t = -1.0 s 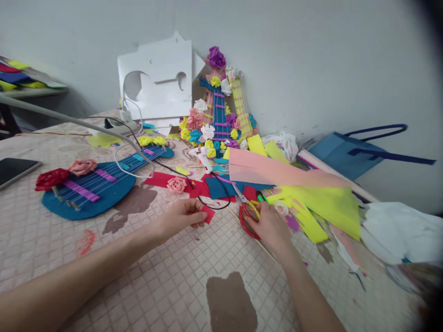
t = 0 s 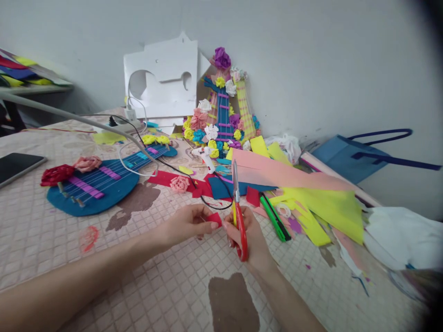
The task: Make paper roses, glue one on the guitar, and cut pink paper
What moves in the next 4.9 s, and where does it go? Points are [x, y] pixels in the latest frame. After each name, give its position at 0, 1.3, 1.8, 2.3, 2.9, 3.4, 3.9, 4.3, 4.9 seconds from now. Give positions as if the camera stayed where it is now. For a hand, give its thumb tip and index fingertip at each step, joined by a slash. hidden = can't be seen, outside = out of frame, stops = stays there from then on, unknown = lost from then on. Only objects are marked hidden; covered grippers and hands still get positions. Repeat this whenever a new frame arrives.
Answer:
small red paper piece: [215, 219] [198, 188] [198, 189] [198, 189] [202, 193] [210, 215] [217, 225] [218, 230] [220, 225]
scissors with red and yellow handles: [237, 206] [221, 229] [221, 229] [221, 229] [239, 212] [243, 203] stops
left hand: [220, 227]/[212, 227] [203, 192]/[197, 195] [203, 192]/[195, 193] [202, 192]/[195, 193] [206, 198]/[198, 199] [217, 218]/[211, 223] [217, 217]/[214, 222] [206, 229]/[219, 234] [214, 229]/[220, 229]
right hand: [220, 223]/[232, 217] [212, 242]/[222, 244] [212, 241]/[221, 244] [211, 240]/[221, 245] [231, 223]/[236, 224] [249, 210]/[252, 204] [223, 228]/[225, 232] [224, 230]/[225, 233] [224, 225]/[225, 225]

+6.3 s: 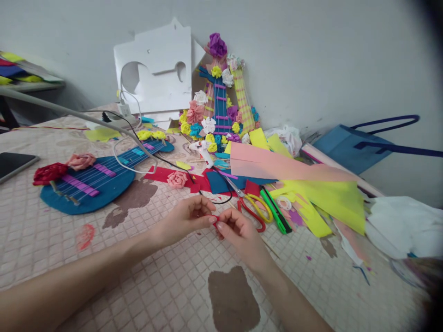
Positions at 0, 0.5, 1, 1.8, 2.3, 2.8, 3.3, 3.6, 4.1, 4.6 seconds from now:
left hand: [219, 222]/[213, 212] [219, 222]/[211, 224] [219, 222]/[209, 224] [218, 223]/[211, 226] [217, 213]/[213, 223] [217, 219]/[211, 224] [218, 223]/[210, 225] [217, 218]/[211, 226] [217, 219]/[211, 227] [220, 227]/[213, 232]
right hand: [217, 223]/[219, 226] [217, 221]/[218, 225] [218, 220]/[218, 225] [218, 218]/[219, 226] [221, 217]/[222, 225] [225, 213]/[220, 225] [218, 220]/[220, 227] [220, 218]/[221, 227] [219, 219]/[221, 227] [225, 212]/[221, 226]

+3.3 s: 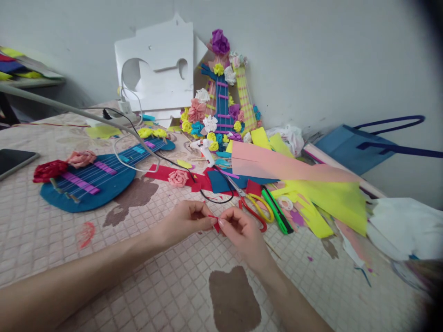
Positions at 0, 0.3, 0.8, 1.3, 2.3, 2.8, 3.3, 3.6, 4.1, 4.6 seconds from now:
right hand: [220, 220]/[221, 227] [222, 218]/[223, 226] [220, 219]/[222, 227] [226, 212]/[223, 225] [220, 221]/[222, 227] [219, 219]/[221, 227] [221, 221]/[224, 227] [219, 218]/[221, 225] [219, 220]/[223, 227] [212, 225]/[220, 233]

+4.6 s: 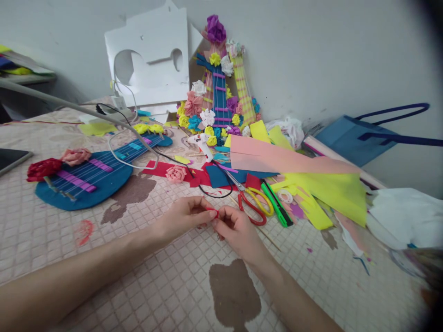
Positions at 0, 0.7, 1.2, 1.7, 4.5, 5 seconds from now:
small red paper piece: [215, 213] [210, 210] [206, 200] [203, 196] [187, 171] [188, 172]
scissors with red and yellow handles: [244, 189] [244, 189] [244, 190] [242, 188] [211, 215] [211, 215]
left hand: [218, 213]/[212, 216] [216, 209]/[209, 213] [209, 198]/[204, 204] [208, 194]/[201, 200] [191, 171]/[185, 175] [192, 171]/[187, 174]
right hand: [211, 219]/[218, 227] [212, 216]/[216, 224] [248, 202]/[256, 198] [248, 201]/[255, 199] [201, 227]/[211, 232] unknown

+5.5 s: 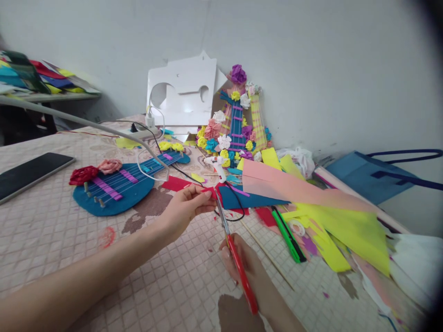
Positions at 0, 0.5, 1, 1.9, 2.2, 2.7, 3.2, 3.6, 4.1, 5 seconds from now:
small red paper piece: [210, 194] [210, 193] [211, 195] [212, 196] [212, 195] [220, 217] [228, 236] [231, 236] [230, 236] [231, 241]
scissors with red and yellow handles: [230, 240] [230, 239] [230, 240] [231, 240] [230, 239] [260, 216] stops
left hand: [214, 194]/[209, 196] [214, 194]/[208, 195] [214, 195]/[210, 196] [215, 197]/[212, 198] [216, 197]/[212, 198] [225, 215]/[219, 220] [233, 238]/[227, 240] [234, 237]/[229, 238] [227, 236]/[225, 230] [233, 239]/[226, 241]
right hand: [220, 246]/[224, 255] [217, 249]/[227, 257] [223, 247]/[226, 260] [220, 247]/[227, 259] [217, 250]/[226, 259] [262, 228]/[267, 224] [243, 236]/[239, 233] [237, 241]/[236, 245] [236, 234]/[238, 244] [233, 243]/[233, 248]

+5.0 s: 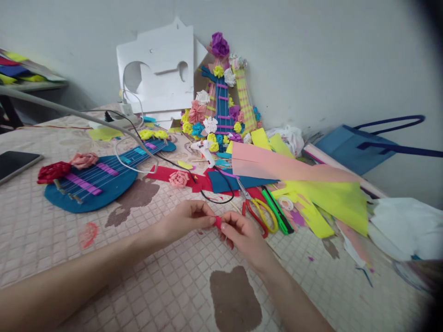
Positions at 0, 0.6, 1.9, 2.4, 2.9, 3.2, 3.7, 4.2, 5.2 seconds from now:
left hand: [219, 220]/[213, 223] [219, 219]/[213, 212] [219, 225]/[212, 226] [220, 229]/[215, 230] [221, 218]/[216, 228] [223, 226]/[217, 231] [223, 238]/[217, 238] [223, 240]/[217, 237] [218, 221]/[211, 226]

